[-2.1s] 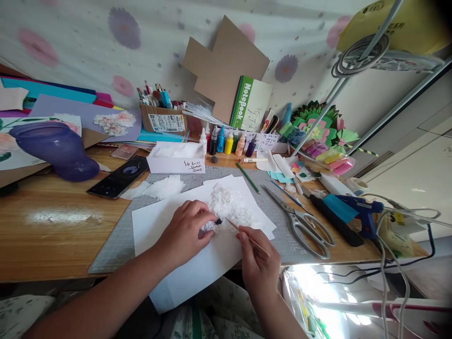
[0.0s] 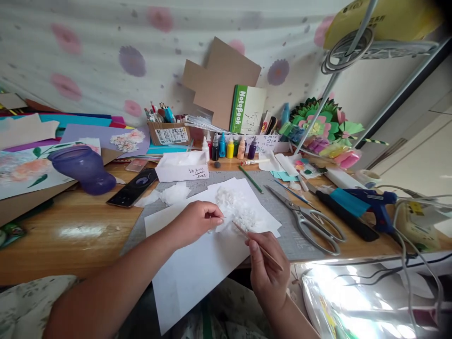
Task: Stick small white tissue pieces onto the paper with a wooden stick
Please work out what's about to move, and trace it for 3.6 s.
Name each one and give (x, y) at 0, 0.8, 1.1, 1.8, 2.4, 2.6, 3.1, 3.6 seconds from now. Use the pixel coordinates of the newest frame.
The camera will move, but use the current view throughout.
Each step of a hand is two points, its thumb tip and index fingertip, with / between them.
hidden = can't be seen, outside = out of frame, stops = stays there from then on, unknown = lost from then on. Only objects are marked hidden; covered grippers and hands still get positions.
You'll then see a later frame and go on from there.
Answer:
thin wooden stick: (257, 245) (239, 241) (251, 238) (244, 245) (243, 247) (243, 246) (244, 247) (257, 248)
left hand: (224, 220)/(223, 225) (220, 223)/(225, 222) (216, 223)/(221, 227) (167, 202)/(168, 199) (169, 196)/(170, 194) (169, 193)/(169, 196) (219, 215)/(213, 217) (225, 220)/(220, 225)
right hand: (253, 245)/(246, 237) (235, 237)/(226, 236) (247, 237)/(238, 234) (239, 244)/(231, 241) (238, 246)/(230, 243) (238, 246)/(230, 243) (239, 244)/(231, 242) (252, 244)/(242, 242)

